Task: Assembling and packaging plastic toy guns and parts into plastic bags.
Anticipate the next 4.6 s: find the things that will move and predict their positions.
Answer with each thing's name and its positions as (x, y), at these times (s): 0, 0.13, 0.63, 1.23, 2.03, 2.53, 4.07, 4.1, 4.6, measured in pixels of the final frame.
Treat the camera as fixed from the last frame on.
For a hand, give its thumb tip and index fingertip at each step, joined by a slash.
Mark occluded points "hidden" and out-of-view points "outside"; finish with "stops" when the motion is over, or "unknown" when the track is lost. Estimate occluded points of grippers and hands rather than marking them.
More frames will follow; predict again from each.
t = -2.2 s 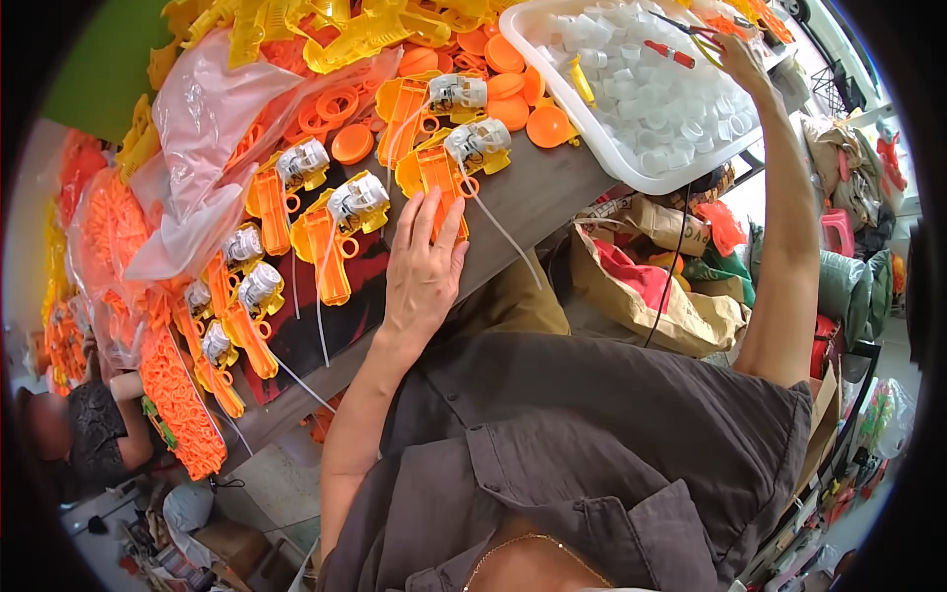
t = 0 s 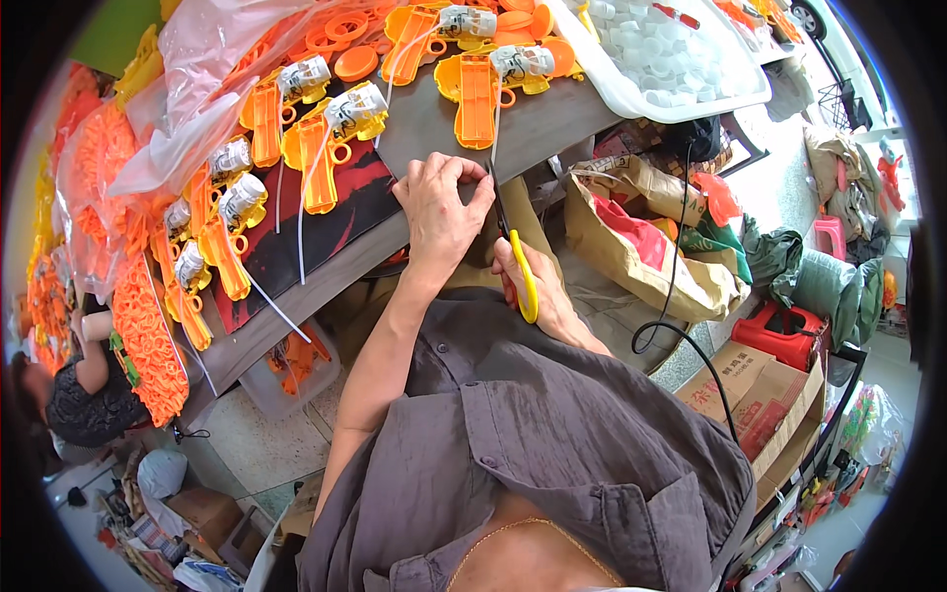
red and yellow handled scissors: (513, 259) (512, 258) (465, 207) (447, 176) (434, 187) (447, 185) (381, 304) stops
left hand: (484, 180)/(475, 178) (485, 183)/(477, 180) (378, 68)/(359, 65) (392, 104)/(380, 101) (419, 119)/(411, 116) (427, 125)/(418, 121) (327, 244)/(321, 245) stops
right hand: (498, 238)/(497, 271) (496, 239)/(497, 272) (467, 181)/(449, 234) (450, 140)/(417, 206) (444, 150)/(411, 211) (455, 149)/(426, 212) (366, 294)/(379, 328) stops

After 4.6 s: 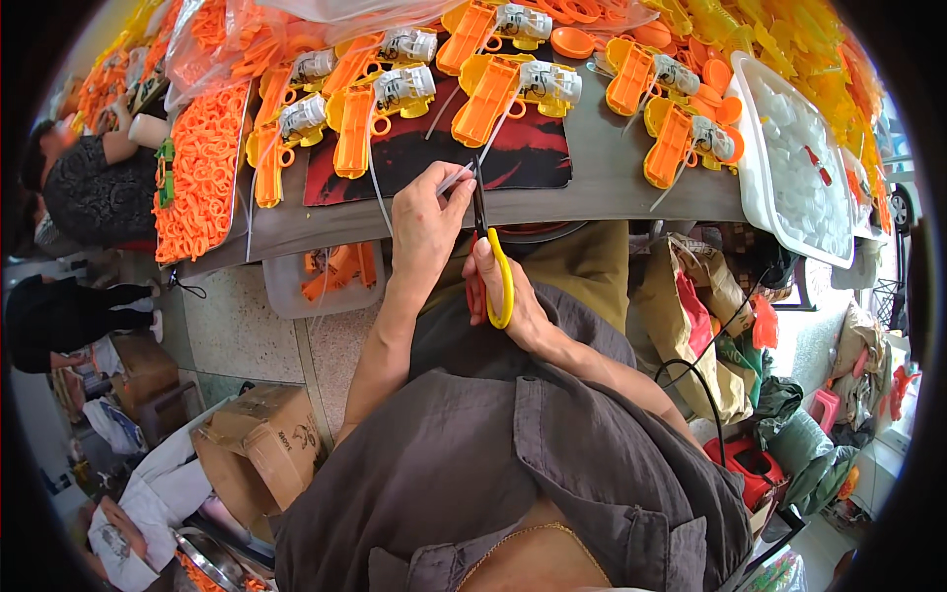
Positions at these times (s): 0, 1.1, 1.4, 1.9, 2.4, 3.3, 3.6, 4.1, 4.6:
red and yellow handled scissors: (487, 255) (474, 168) (466, 156) (469, 156) (470, 157) (469, 154) (481, 238) (454, 277) (450, 278)
left hand: (470, 181)/(462, 179) (446, 98)/(439, 89) (440, 101)/(435, 92) (443, 104)/(435, 94) (443, 104)/(436, 96) (451, 105)/(438, 95) (362, 117)/(371, 117) (400, 215)/(386, 209) (403, 214)/(389, 214)
right hand: (485, 237)/(467, 279) (479, 133)/(441, 190) (468, 124)/(434, 182) (471, 125)/(438, 183) (475, 123)/(442, 181) (466, 121)/(447, 178) (472, 209)/(463, 263) (436, 266)/(447, 308) (433, 269)/(444, 306)

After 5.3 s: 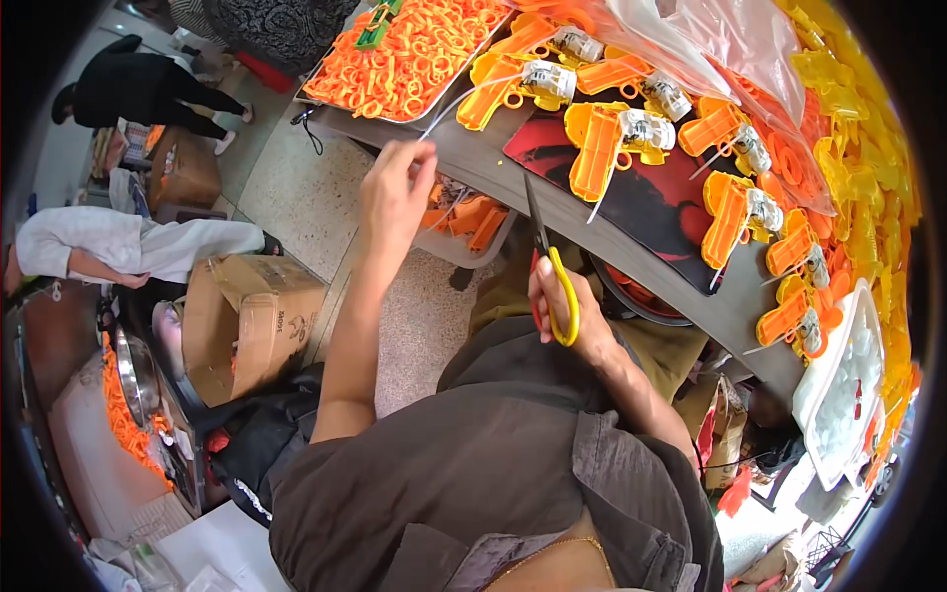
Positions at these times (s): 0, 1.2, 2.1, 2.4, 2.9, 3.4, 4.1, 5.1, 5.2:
red and yellow handled scissors: (549, 269) (574, 238) (488, 243) (483, 235) (480, 238) (503, 250) (616, 243) (603, 221) (592, 222)
orange and yellow toy gun half: (506, 83) (506, 83) (506, 83) (506, 83) (506, 83) (506, 83) (532, 86) (507, 89) (507, 89)
left hand: (445, 171)/(433, 149) (452, 134)/(446, 112) (472, 166)/(462, 159) (473, 169)/(464, 167) (469, 169)/(461, 171) (465, 152)/(458, 150) (564, 108)/(549, 71) (600, 110)/(587, 103) (591, 126)/(583, 112)
right hand: (542, 257)/(534, 299) (581, 217)/(552, 267) (484, 225)/(465, 267) (478, 221)/(462, 258) (472, 223)/(463, 261) (494, 241)/(488, 272) (614, 226)/(577, 248) (617, 201)/(565, 234) (606, 198)/(553, 234)

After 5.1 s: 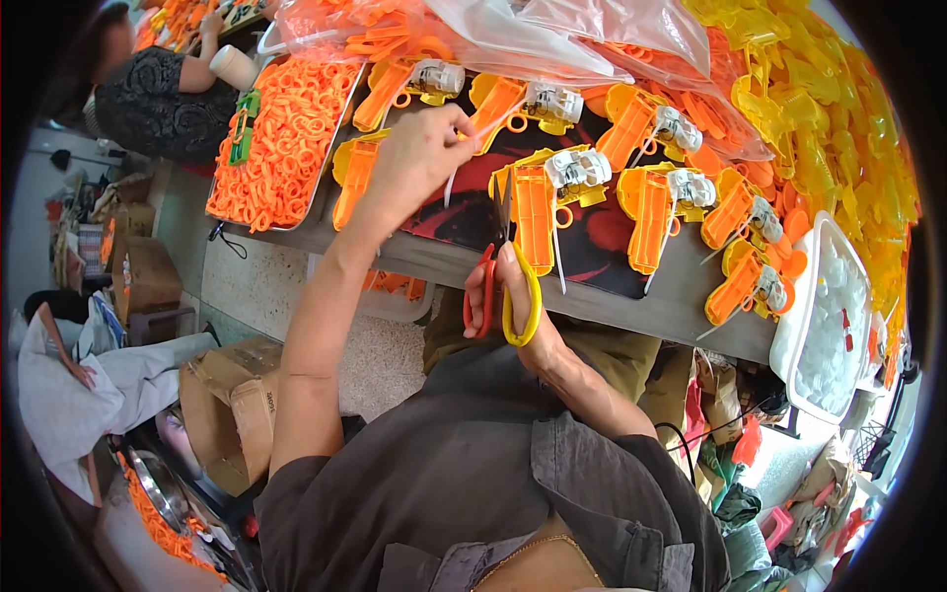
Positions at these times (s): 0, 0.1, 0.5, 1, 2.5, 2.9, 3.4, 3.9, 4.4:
red and yellow handled scissors: (503, 263) (492, 268) (474, 255) (471, 255) (403, 249) (365, 218) (364, 224) (556, 270) (825, 324)
orange and yellow toy gun half: (543, 195) (543, 195) (543, 195) (543, 195) (543, 195) (543, 195) (543, 195) (590, 194) (604, 224)
orange and yellow toy gun half: (360, 170) (360, 170) (360, 170) (360, 170) (360, 170) (360, 170) (360, 170) (360, 170) (431, 194)
left hand: (476, 143)/(462, 139) (472, 161)/(461, 149) (464, 176)/(457, 172) (469, 180)/(460, 178) (382, 128)/(367, 139) (368, 153)/(358, 151) (363, 154)/(356, 156) (353, 371)/(353, 346) (485, 233)/(494, 191)
right hand: (510, 241)/(472, 286) (496, 244)/(461, 288) (475, 230)/(447, 280) (473, 228)/(449, 275) (404, 216)/(390, 274) (363, 180)/(351, 237) (361, 181)/(350, 236) (540, 254)/(551, 254) (813, 332)/(822, 335)

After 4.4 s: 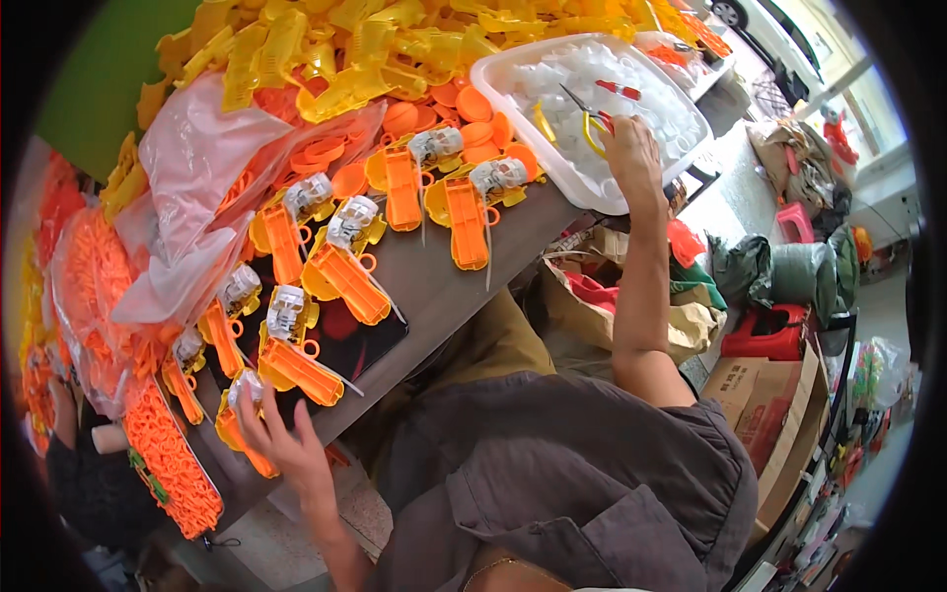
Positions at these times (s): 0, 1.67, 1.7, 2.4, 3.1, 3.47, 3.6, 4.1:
green battery holder: (149, 478) (215, 316) (233, 303) (454, 163) (442, 160) (412, 103) (411, 110) (403, 110)
orange and yellow toy gun half: (473, 203) (473, 203) (473, 203) (450, 232) (448, 234) (435, 247) stops
orange and yellow toy gun half: (244, 419) (215, 409) stops
left hand: (292, 405)/(262, 382) (214, 371)/(184, 359) (249, 356)/(215, 340) (450, 264)/(419, 231) (441, 261)/(414, 240) (410, 197)/(381, 170) (410, 197)/(384, 175) (408, 201)/(385, 187)
right hand: (601, 133)/(612, 124) (211, 362)/(211, 326) (211, 355)/(208, 324) (438, 166)/(437, 157) (426, 155)/(428, 152) (399, 96)/(408, 98) (392, 109)/(403, 106) (385, 110)/(393, 104)

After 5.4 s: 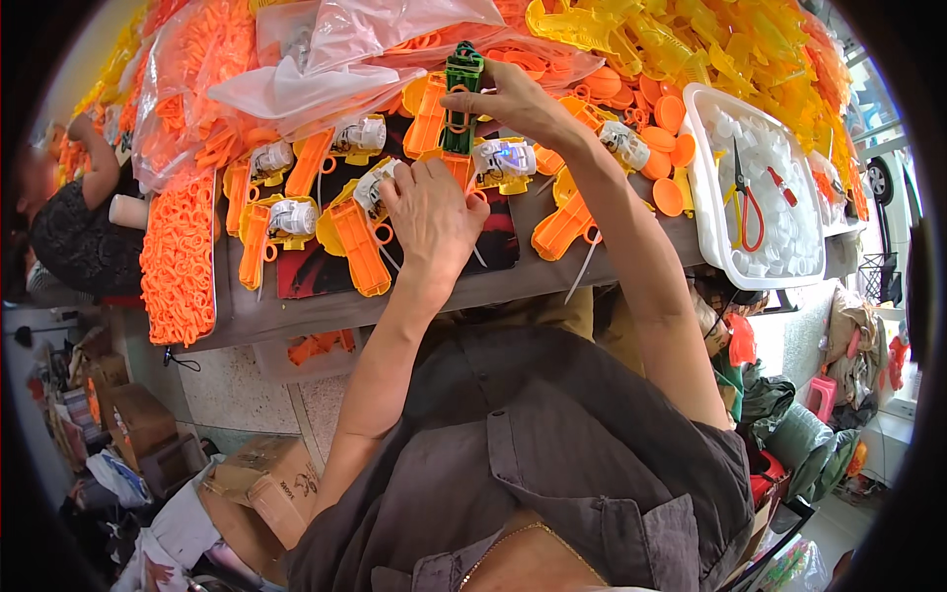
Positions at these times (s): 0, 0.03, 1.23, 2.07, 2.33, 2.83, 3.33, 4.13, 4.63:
green battery holder: (460, 99) (460, 99) (448, 42) (334, 151) (331, 159) (327, 160) (336, 142) (350, 128) (341, 85)
orange and yellow toy gun half: (471, 166) (471, 165) (475, 196) stops
orange and yellow toy gun half: (429, 108) (429, 108) (448, 100) (361, 139) stops
translucent pink plastic bag: (348, 62) (348, 62) (348, 62) (348, 62) (348, 62) (348, 62) (348, 62) (348, 62) (345, 28)
left hand: (466, 198)/(440, 179) (465, 198)/(439, 179) (461, 131)/(432, 108) (376, 253)/(330, 230) (374, 246)/(333, 230) (365, 246)/(335, 233) (368, 248)/(333, 233) (363, 247)/(331, 226) (317, 86)/(315, 72)
right hand: (440, 100)/(451, 89) (441, 100)/(452, 89) (432, 43)/(442, 27) (314, 161)/(327, 149) (310, 172)/(327, 155) (312, 178)/(326, 154) (312, 153)/(329, 145) (331, 116)/(344, 116) (329, 68)/(331, 80)

